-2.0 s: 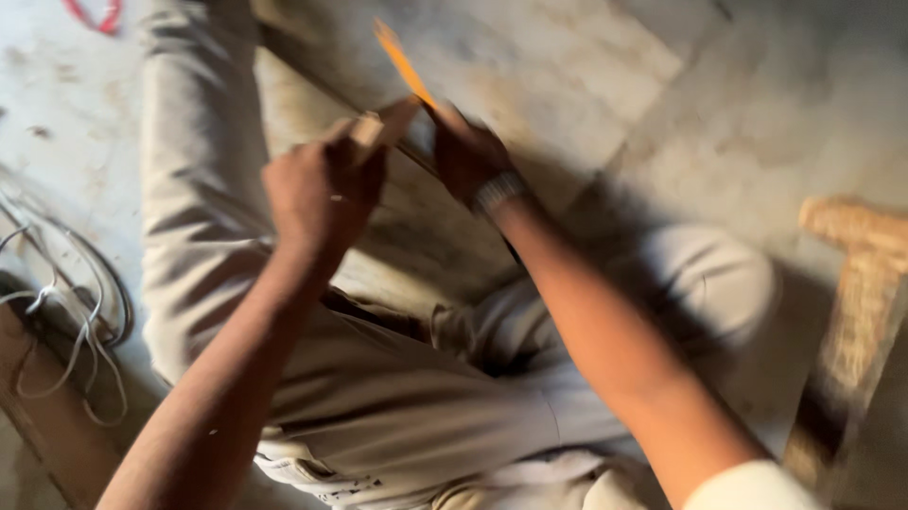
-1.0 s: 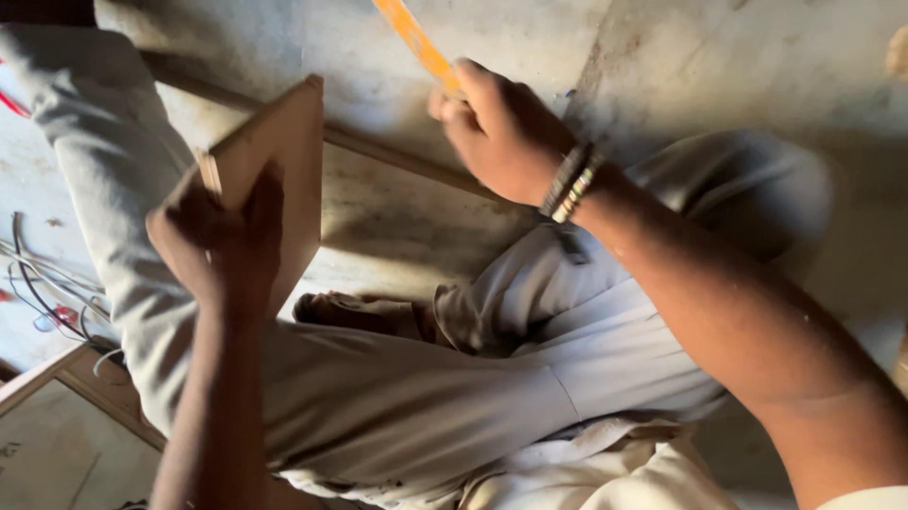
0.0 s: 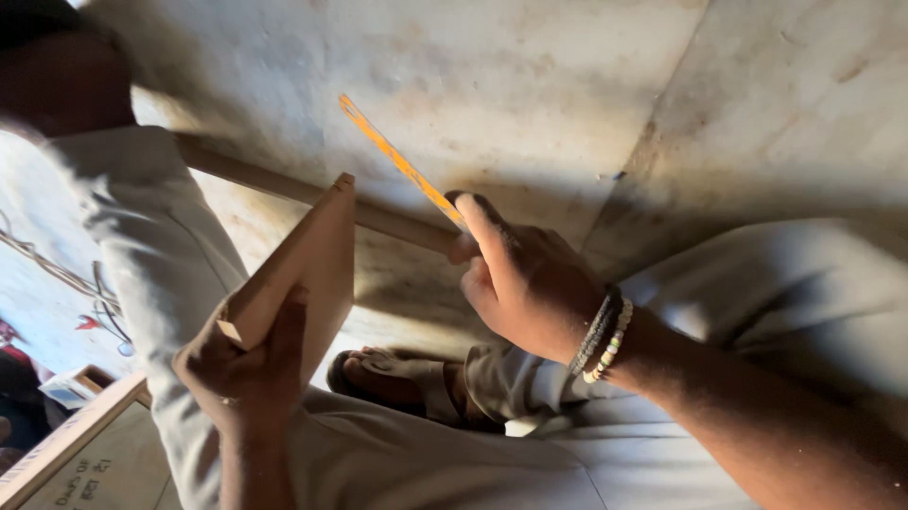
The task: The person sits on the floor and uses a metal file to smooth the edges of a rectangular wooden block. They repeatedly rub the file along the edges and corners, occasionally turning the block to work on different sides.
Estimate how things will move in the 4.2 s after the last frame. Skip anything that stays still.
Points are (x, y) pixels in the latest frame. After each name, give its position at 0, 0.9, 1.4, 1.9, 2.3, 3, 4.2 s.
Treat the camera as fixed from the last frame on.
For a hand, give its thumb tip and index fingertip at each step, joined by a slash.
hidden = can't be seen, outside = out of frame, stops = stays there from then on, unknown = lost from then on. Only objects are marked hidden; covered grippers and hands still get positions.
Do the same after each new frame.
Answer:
rectangular plywood block: (304, 283) (296, 287) (290, 218) (346, 235) (339, 293) (327, 222) (318, 244)
orange and black metal blade: (454, 215) (405, 225) (389, 178) (449, 157) (479, 178) (454, 166) (454, 166)
long thin wooden strip: (362, 214) (362, 214) (362, 214) (362, 214) (362, 214) (362, 214) (341, 165)
left hand: (295, 290)/(268, 280) (289, 284)/(266, 280) (275, 235)/(283, 237) (358, 255)/(353, 237) (351, 270)/(356, 258) (344, 207)/(329, 189) (318, 227)/(306, 217)
right hand: (476, 265)/(460, 197) (448, 234)/(443, 209) (475, 212)/(471, 196) (499, 144)/(478, 117) (502, 154)/(509, 129) (462, 167)/(461, 137) (450, 198)/(425, 175)

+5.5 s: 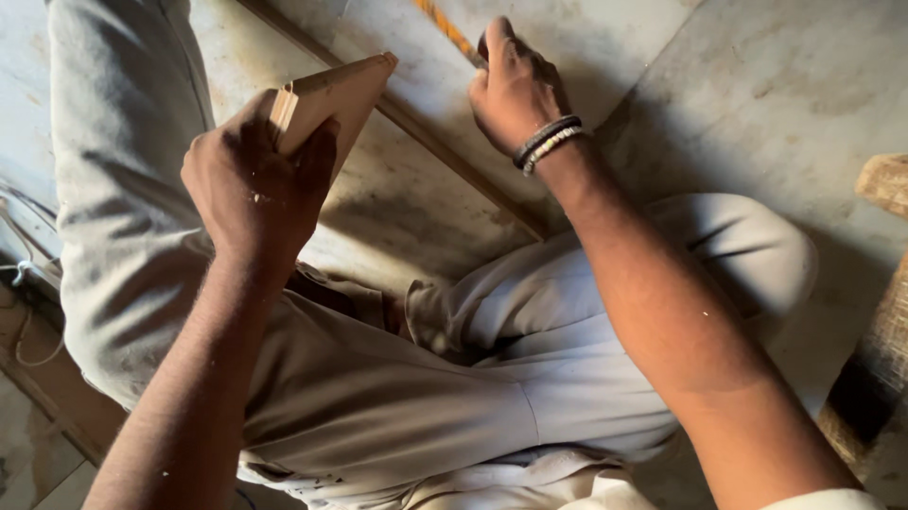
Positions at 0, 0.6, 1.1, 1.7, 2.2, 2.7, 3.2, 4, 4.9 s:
rectangular plywood block: (324, 130) (323, 122) (327, 124) (314, 127) (322, 134) (317, 122) (322, 118) (326, 158) (320, 130)
orange and black metal blade: (480, 64) (413, 97) (393, 93) (415, 129) (497, 192) (426, 100) (428, 97) (465, 101) (463, 59)
left hand: (322, 125)/(300, 112) (330, 125)/(307, 117) (329, 126)/(311, 122) (322, 131)/(308, 128) (329, 136)/(308, 138) (323, 130)/(308, 114) (349, 126)/(326, 126) (347, 131)/(348, 112) (338, 99)/(337, 86)
right hand: (483, 71)/(492, 48) (445, 112)/(453, 106) (425, 100)/(431, 92) (456, 156)/(452, 139) (523, 192)/(527, 180) (457, 120)/(461, 111) (470, 125)/(453, 116) (497, 108)/(491, 88) (501, 77)/(508, 83)

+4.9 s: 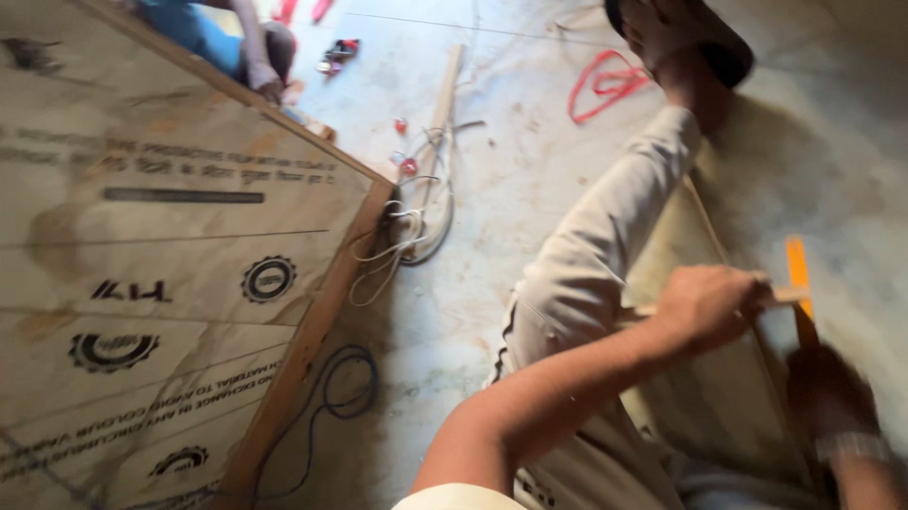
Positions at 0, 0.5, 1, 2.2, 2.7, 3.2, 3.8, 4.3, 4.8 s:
rectangular plywood block: (717, 305) (715, 305) (716, 305) (713, 323) (728, 309) (718, 318) (715, 310) (710, 302) (705, 298)
orange and black metal blade: (809, 340) (806, 362) (807, 374) (792, 335) (879, 361) (821, 353) (820, 360) (820, 365) (812, 358)
left hand: (756, 303)/(757, 297) (756, 307)/(760, 302) (760, 302)/(759, 300) (755, 317)/(749, 315) (773, 308)/(773, 303) (791, 343)/(770, 312) (823, 321)/(822, 307) (816, 296)/(819, 283) (806, 287)/(796, 274)
right hand: (798, 367)/(796, 373) (797, 381)/(791, 378) (794, 380)/(792, 381) (784, 347)/(781, 346) (873, 373)/(850, 380) (796, 367)/(790, 355) (799, 357)/(786, 351) (802, 366)/(786, 357) (792, 364)/(780, 353)

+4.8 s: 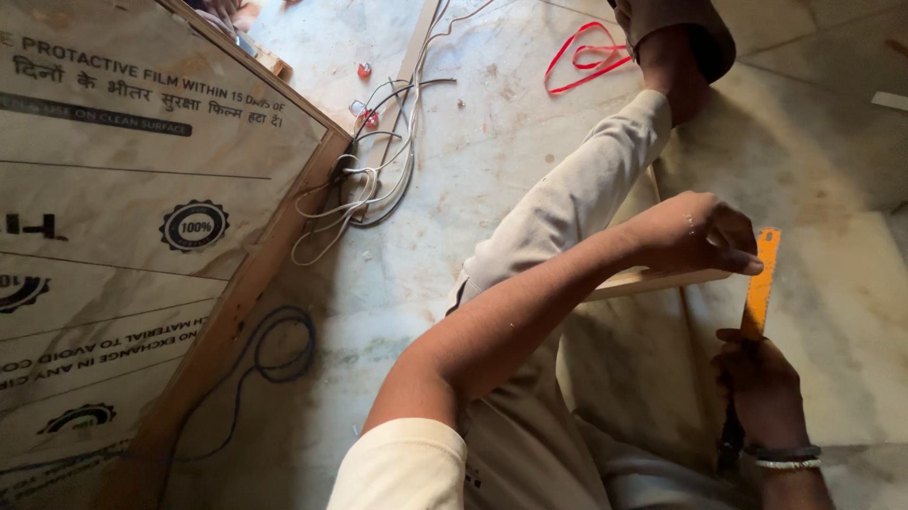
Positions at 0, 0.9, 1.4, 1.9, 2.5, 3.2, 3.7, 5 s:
rectangular plywood block: (658, 279) (667, 270) (665, 275) (654, 283) (647, 286) (672, 271) (681, 274) (668, 274)
orange and black metal blade: (748, 346) (726, 331) (724, 334) (725, 346) (722, 348) (736, 329) (751, 320) (749, 332)
left hand: (754, 272)/(745, 260) (730, 288)/(708, 258) (756, 293)/(745, 245) (737, 274)/(750, 270) (733, 285)/(736, 244) (727, 293)/(701, 278) (741, 263)/(711, 278) (718, 263)/(710, 269)
right hand: (730, 350)/(719, 340) (710, 343)/(709, 327) (702, 347)/(701, 321) (705, 356)/(703, 331) (722, 343)/(703, 342) (715, 345)/(714, 331) (729, 340)/(731, 325) (725, 336)/(726, 331)

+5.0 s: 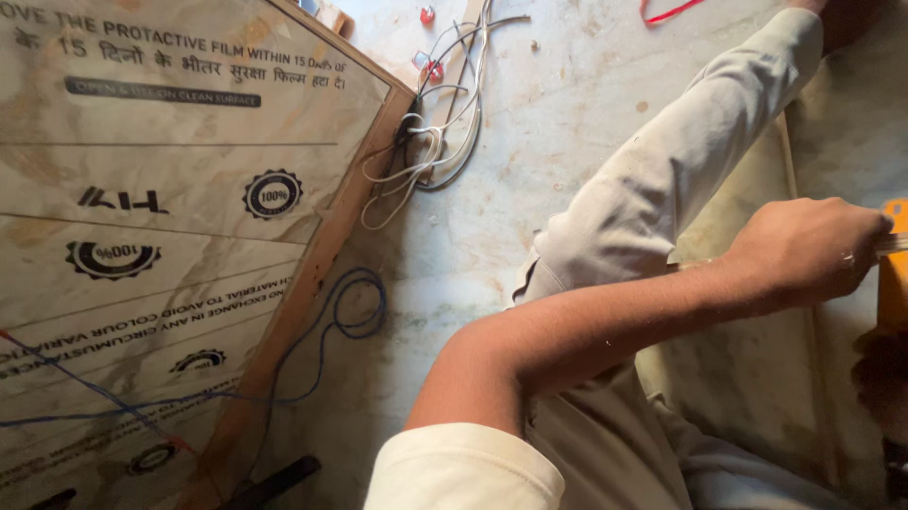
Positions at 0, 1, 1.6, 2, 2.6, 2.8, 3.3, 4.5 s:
rectangular plywood block: (794, 258) (790, 255) (774, 264) (769, 267) (786, 255) (798, 238) (787, 235) (787, 238)
orange and black metal blade: (892, 326) (889, 333) (881, 318) (874, 319) (891, 261) (898, 333) (880, 342) hidden
left hand: (873, 249)/(857, 254) (906, 259)/(879, 226) (851, 271)/(872, 256) (850, 273)/(868, 259) (870, 255)/(889, 225) (892, 226)/(907, 212) (897, 206)/(878, 205) (881, 225)/(875, 215)
right hand: (857, 329)/(857, 322) (893, 331)/(870, 318) (875, 340)/(862, 323) (869, 327)/(861, 309) (865, 275)/(862, 247) (875, 337)/(874, 329) (863, 339)/(858, 343) unknown

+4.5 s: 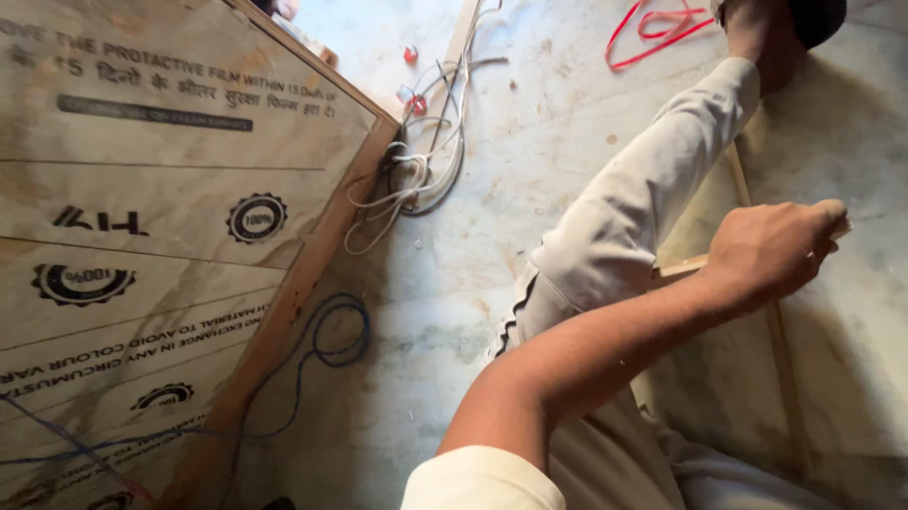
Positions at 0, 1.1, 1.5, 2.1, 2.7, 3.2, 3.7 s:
rectangular plywood block: (752, 251) (812, 337) (801, 317) (830, 301) (871, 319) (896, 325) (855, 328)
left hand: (837, 238)/(831, 229) outside/(870, 251) (891, 257)/(847, 246) (876, 242)/(844, 201) outside/(895, 199) (897, 311)/(904, 279) (869, 273)/(829, 228)

